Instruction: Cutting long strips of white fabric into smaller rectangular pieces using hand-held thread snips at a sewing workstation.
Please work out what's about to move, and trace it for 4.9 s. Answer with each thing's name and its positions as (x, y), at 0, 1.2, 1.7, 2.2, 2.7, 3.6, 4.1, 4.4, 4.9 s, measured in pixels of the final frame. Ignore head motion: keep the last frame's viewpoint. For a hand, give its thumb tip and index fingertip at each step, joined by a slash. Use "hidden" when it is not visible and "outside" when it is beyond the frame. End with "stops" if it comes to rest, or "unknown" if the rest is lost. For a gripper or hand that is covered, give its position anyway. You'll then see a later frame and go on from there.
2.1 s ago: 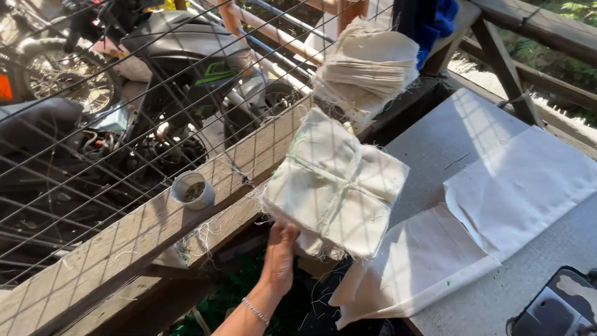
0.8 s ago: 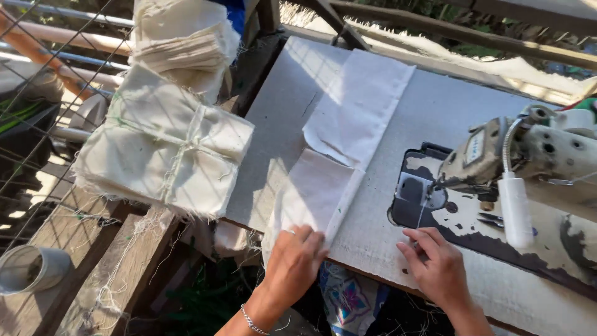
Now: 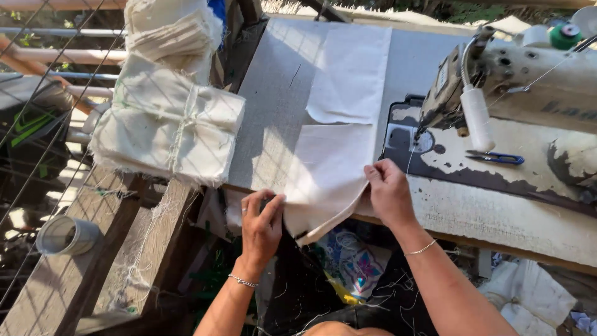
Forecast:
long strip of white fabric pieces: (340, 131) (332, 140) (324, 104) (316, 129) (308, 155) (300, 184) (302, 190) (312, 194) (311, 189)
blue and black thread snips: (496, 158) (496, 158) hidden hidden hidden (333, 269) (331, 247) (340, 263) (335, 249)
left hand: (286, 206)/(283, 195) (311, 248)/(306, 237) (239, 237)/(250, 226) unknown
right hand: (366, 167)/(364, 173) (317, 297)/(311, 296) (456, 178)/(468, 176) (466, 180)/(474, 172) (355, 262)/(353, 249) (311, 277)/(325, 264) (315, 249)/(331, 261) (322, 260)/(326, 262) (320, 251)/(328, 249)

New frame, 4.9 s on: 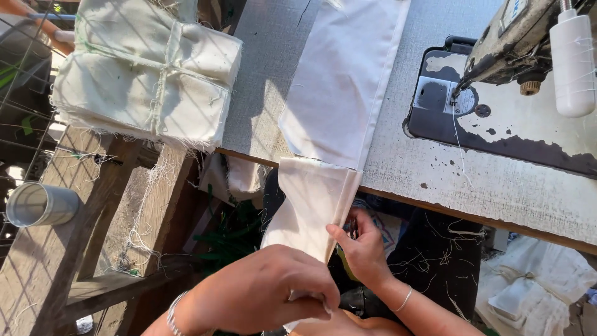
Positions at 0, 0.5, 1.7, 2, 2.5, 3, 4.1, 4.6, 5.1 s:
long strip of white fabric pieces: (325, 159) (324, 159) (323, 169) (280, 168) (318, 165) (314, 161) (293, 162) (201, 142) (309, 143)
blue and black thread snips: (349, 227) hidden (348, 278) (262, 290) (360, 264) (338, 257) (308, 279) (185, 334) (326, 254)
left hand: (324, 297)/(326, 302) (330, 304)/(322, 307) (329, 266)/(331, 264) (261, 210)/(265, 215) (330, 232)/(331, 229) (321, 242)/(325, 221) (294, 248)/(307, 191) (184, 208)/(221, 156) (319, 204)/(334, 172)
right hand: (330, 227)/(340, 225) (325, 230)/(333, 233) (328, 299)/(329, 280) (228, 307)/(245, 300) (342, 280)/(347, 270) (321, 268)/(334, 268) (294, 307)/(295, 282) (184, 335)/(187, 324) (314, 259)/(323, 253)

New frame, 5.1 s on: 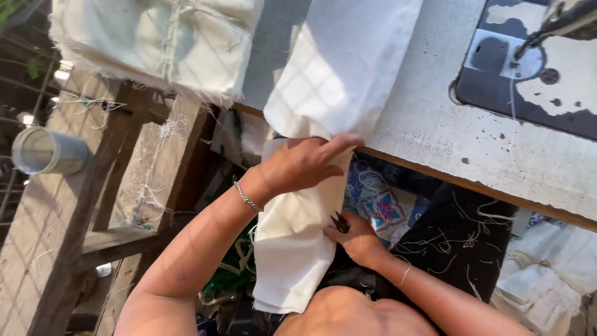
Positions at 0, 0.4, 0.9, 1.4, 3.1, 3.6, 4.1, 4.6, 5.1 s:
long strip of white fabric pieces: (331, 103) (306, 79) (353, 99) (333, 107) (329, 97) (370, 76) (302, 92) (360, 73) (354, 67)
blue and black thread snips: (340, 223) (332, 223) (388, 162) (332, 212) hidden hidden hidden (370, 195) (346, 159)
left hand: (339, 170)/(361, 136) (312, 159)/(310, 146) (311, 207)/(314, 195) (296, 192)/(300, 192) (257, 164)/(256, 148) (374, 134)/(370, 119) (303, 128)/(305, 127) (341, 181)/(345, 151) (342, 192)/(341, 144)
right hand: (325, 227)/(335, 222) (314, 233)/(328, 231) (354, 160)/(361, 176) (330, 180)/(323, 178) (322, 196)/(330, 196) (279, 275)/(278, 275) outside (366, 203)/(369, 186) (349, 170)/(346, 158)

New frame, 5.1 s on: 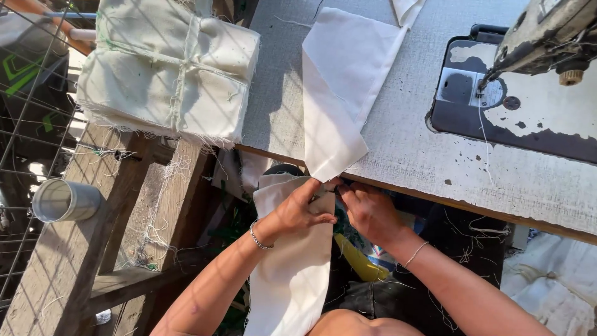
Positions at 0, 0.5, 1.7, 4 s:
long strip of white fabric pieces: (340, 107) (342, 104) (302, 161) (299, 161)
blue and black thread snips: (341, 189) (339, 189) outside (317, 192)
left hand: (340, 222)/(335, 176) (329, 221)/(328, 182) (222, 312)/(224, 288) unknown
right hand: (346, 200)/(342, 189) (338, 189)/(340, 188) outside (295, 196)/(305, 205)

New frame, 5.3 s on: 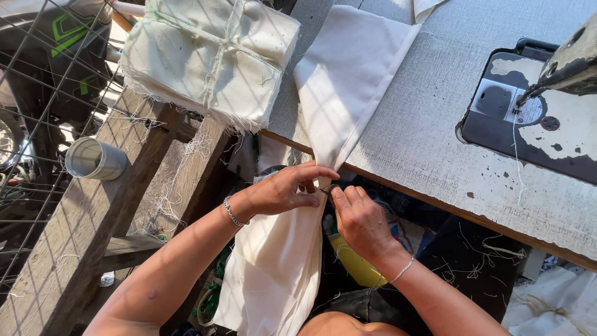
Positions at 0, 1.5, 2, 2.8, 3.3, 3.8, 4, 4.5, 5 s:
long strip of white fabric pieces: (340, 117) (336, 141) (354, 117) (353, 112) (306, 129) (328, 132) (329, 126) (339, 106) (341, 103)
blue and black thread snips: (331, 190) (338, 186) (355, 199) (385, 181) (341, 127) (334, 199) (340, 205) (341, 195) (339, 181)
left hand: (318, 203)/(338, 179) outside (330, 207)/(337, 188) (321, 195)/(309, 178) (222, 285)/(234, 282) unknown
right hand: (338, 201)/(334, 188) (323, 191)/(326, 193) (352, 209)/(357, 193) (364, 173)/(356, 180) (323, 143)/(325, 149) (321, 202)/(339, 215) (327, 212)/(330, 221) (339, 205)/(345, 189) (346, 197)/(338, 181)

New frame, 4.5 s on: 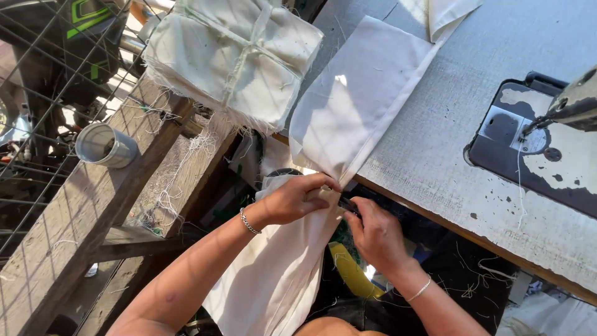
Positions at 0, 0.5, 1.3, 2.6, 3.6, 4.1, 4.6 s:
long strip of white fabric pieces: (354, 117) (357, 115) (359, 114) (369, 115) (370, 112) (363, 108) (338, 150)
blue and black thread snips: (347, 204) (346, 190) (346, 190) (351, 214) (347, 199) (384, 219) (359, 181)
left hand: (329, 205)/(339, 190) (332, 210)/(348, 180) (332, 214)/(352, 180) (336, 200)/(330, 187) (338, 205)/(357, 185) (335, 202)/(336, 192) unknown
right hand: (344, 214)/(351, 199) (351, 206)/(344, 190) (349, 207)/(345, 191) (336, 214)/(345, 229) (359, 216)/(357, 196) (364, 213)/(372, 215) (335, 184)/(338, 195)

